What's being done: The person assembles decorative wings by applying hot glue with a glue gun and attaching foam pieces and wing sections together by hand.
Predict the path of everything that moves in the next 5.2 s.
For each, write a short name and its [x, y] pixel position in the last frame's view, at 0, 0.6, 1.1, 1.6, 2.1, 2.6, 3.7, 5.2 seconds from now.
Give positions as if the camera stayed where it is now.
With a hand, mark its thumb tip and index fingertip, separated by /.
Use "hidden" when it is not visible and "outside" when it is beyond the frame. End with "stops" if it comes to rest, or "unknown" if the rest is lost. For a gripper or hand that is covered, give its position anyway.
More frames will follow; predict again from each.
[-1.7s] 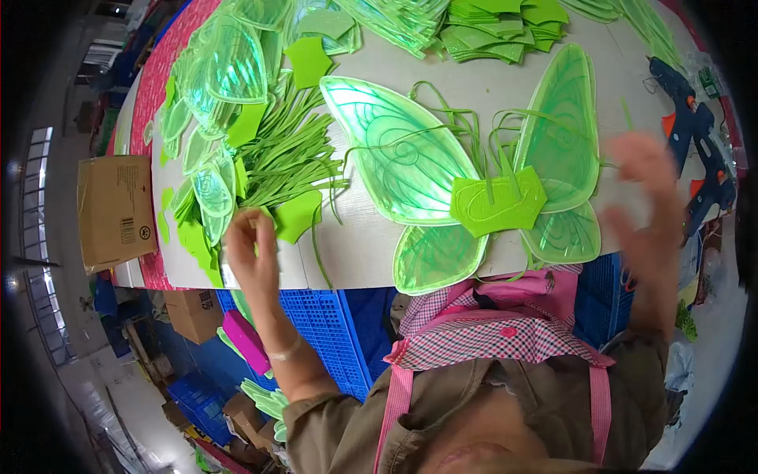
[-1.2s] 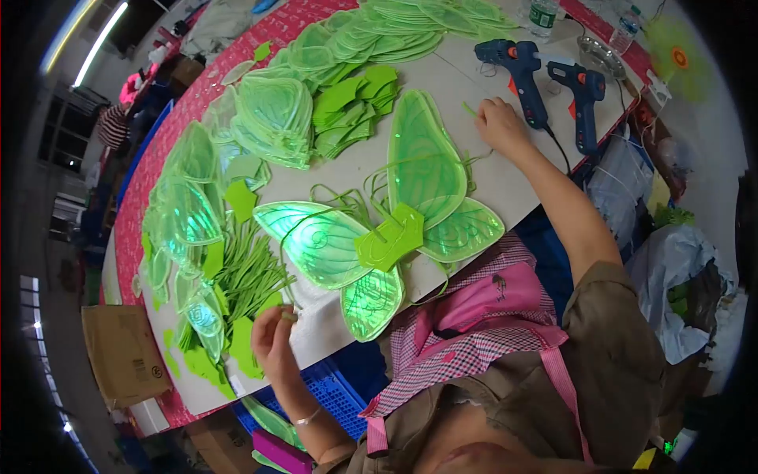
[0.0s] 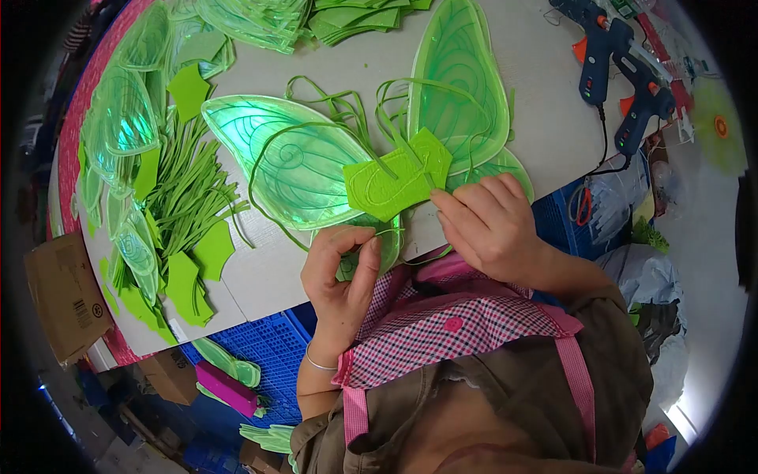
small green iridescent wing: [139, 251] [139, 251] [139, 251] [139, 251] [139, 251] [139, 251] [205, 220] [352, 246]
small green iridescent wing: hidden hidden hidden hidden hidden hidden outside [483, 188]
thin green elastic strap: [278, 133] [271, 142] [290, 135] [296, 138] stops
thin green elastic strap: [456, 91] [439, 86] stops
left hand: [372, 243]/[366, 234] [389, 264]/[396, 270] [406, 269]/[412, 259] [400, 263]/[398, 243] [295, 241]/[288, 222] [147, 285]/[136, 283] [185, 204]/[174, 184] [309, 265]/[309, 248]
right hand: [455, 223]/[446, 196] [458, 244]/[438, 235] [409, 200]/[410, 190] [393, 177]/[394, 168] outside outside [562, 22]/outside [545, 191]/[532, 173]

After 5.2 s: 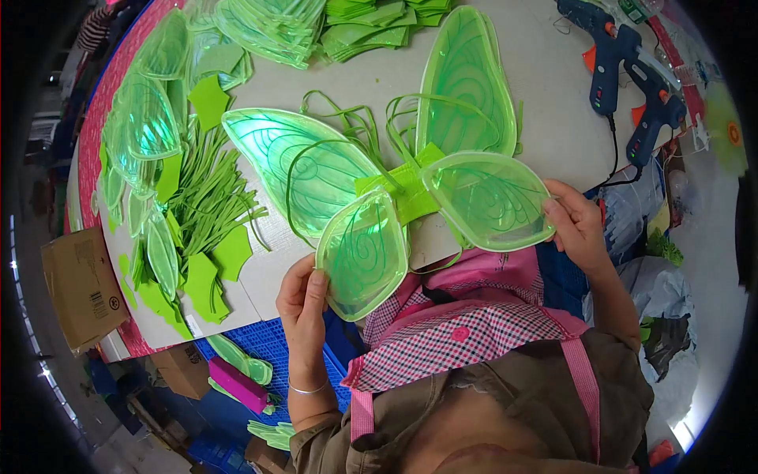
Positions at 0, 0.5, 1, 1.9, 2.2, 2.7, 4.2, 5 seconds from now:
large blue hot glue gun: [606, 45] [606, 45] [606, 45] [606, 45] [609, 35] [542, 185] [557, 185] [610, 64]
left hand: [319, 272]/[321, 256] [326, 256]/[321, 242] [344, 276]/[303, 248] [375, 272]/[316, 225] [282, 243]/[270, 236] [251, 251]/[249, 251] [249, 244]/[243, 241] [245, 244]/[238, 243]
right hand: [551, 204]/[539, 186] [537, 191]/[532, 169] [554, 206]/[573, 167] [602, 126]/[635, 110] [598, 70]/[606, 67] [562, 227]/[526, 187] [567, 221]/[544, 219] [597, 74]/[598, 64]

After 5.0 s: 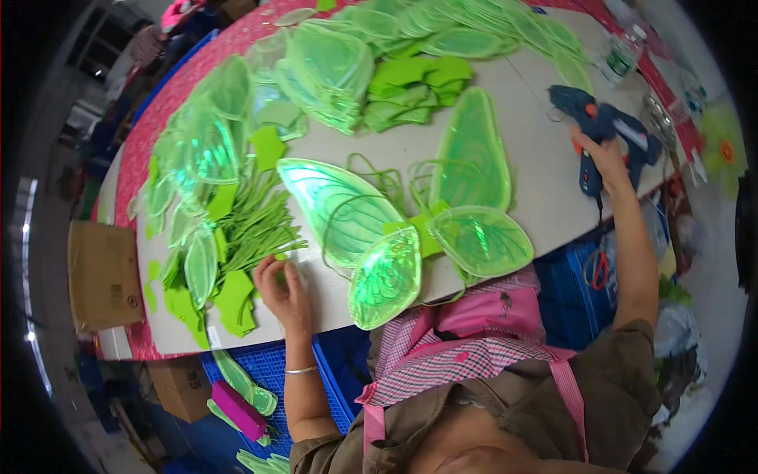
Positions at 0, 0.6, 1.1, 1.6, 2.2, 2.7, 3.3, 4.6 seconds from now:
large green iridescent wing: [207, 148] [211, 146] [197, 150] [171, 163] [169, 164] [310, 215] [330, 219] [348, 220]
large green iridescent wing: [329, 65] [329, 65] [329, 65] [329, 61] [352, 49] [495, 113] [508, 154] [475, 170]
left hand: [287, 264]/[281, 262] [202, 163]/[180, 167] [174, 169]/[173, 167] [167, 192]/[160, 189] [171, 196]/[160, 191] [297, 268]/[280, 249] [320, 270]/[305, 251] [328, 255]/[314, 238]
right hand: [576, 135]/[580, 126] [523, 132]/[526, 120] [356, 44]/[364, 42] [361, 49]/[370, 44] [381, 40]/[386, 44] [524, 159]/[529, 135] [530, 205]/[533, 183] [508, 198]/[511, 174]

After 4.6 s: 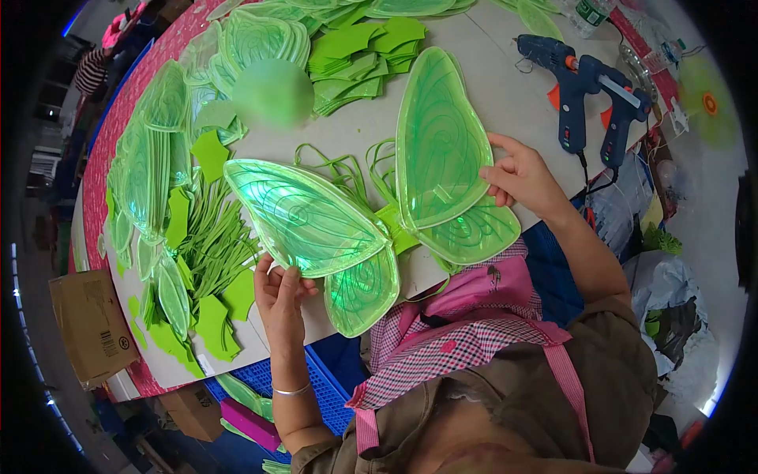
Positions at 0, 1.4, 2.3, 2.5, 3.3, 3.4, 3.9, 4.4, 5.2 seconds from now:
large blue hot glue gun: [568, 77] [568, 77] [568, 77] [568, 77] [412, 245] [374, 278] [362, 277] [447, 266] [406, 244]
green glitter foam piece: hidden hidden [308, 215] [302, 253] [341, 281] [329, 288] [324, 280] [340, 274] [341, 280]
left hand: [291, 268]/[274, 250] [337, 250]/[298, 190] [272, 250]/[268, 229] [265, 290]/[263, 278] [305, 304]/[291, 291] stops
right hand: [485, 172]/[484, 141] [419, 143]/[403, 98] [573, 144]/[575, 123] [596, 128]/[606, 114] [458, 298]/[440, 237] [400, 322]/[396, 277] [385, 315]/[383, 288] [469, 294]/[458, 292] [422, 277]/[412, 262]

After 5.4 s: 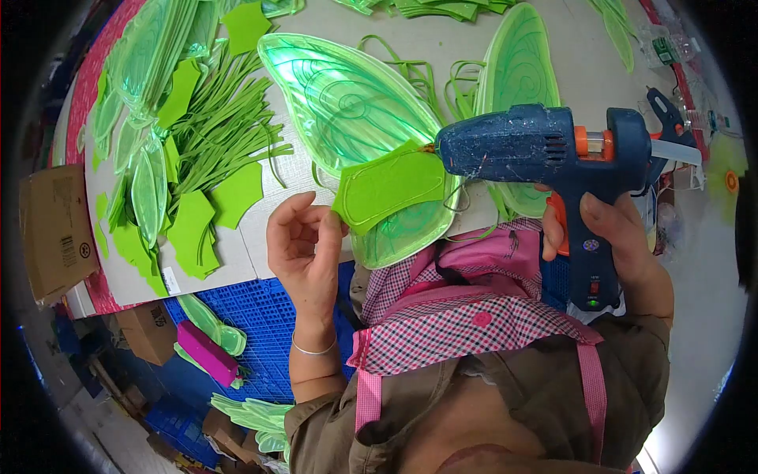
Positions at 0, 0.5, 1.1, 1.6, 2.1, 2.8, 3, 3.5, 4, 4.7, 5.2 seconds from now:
large blue hot glue gun: [563, 160] [569, 202] [514, 199] [562, 187] [657, 105] [644, 102] stops
green glitter foam piece: [391, 186] [394, 184] [381, 187] [390, 189] [434, 158] [528, 194] [518, 209] [478, 157] [461, 150] [512, 151] hidden
left hand: [332, 217]/[309, 195] [331, 212]/[310, 190] [336, 218]/[310, 193] [335, 218]/[309, 194] [332, 195]/[291, 163] [435, 200]/[404, 155] [418, 209]/[394, 170] [401, 214]/[394, 173] [449, 231]/[443, 175] [511, 108]/[502, 56] [518, 124]/[519, 74]
right hand: [583, 196]/[545, 182] [579, 236]/[561, 258] [531, 249]/[498, 216] [571, 234]/[540, 220] [644, 109]/[640, 98] [569, 226]/[575, 220] [570, 222]/[578, 214] [522, 127]/[526, 125] [506, 124]/[511, 122] [524, 79]/[524, 95] [540, 81]/[534, 94]

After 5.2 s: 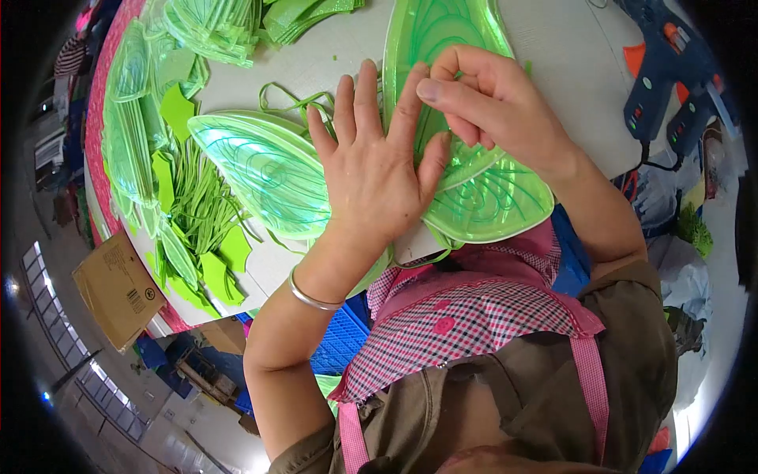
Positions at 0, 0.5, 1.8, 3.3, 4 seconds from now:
green foam piece: [176, 111] [176, 111] [176, 111] [381, 180] [378, 186]
left hand: [440, 137]/[419, 70] [394, 170]/[366, 113] [216, 210]/[187, 199] [386, 274]/[370, 233] [403, 280]/[384, 223]
right hand: [426, 90]/[435, 103] [424, 88]/[439, 98] [296, 214]/[268, 159] [416, 207]/[426, 181] [432, 232]/[423, 211]

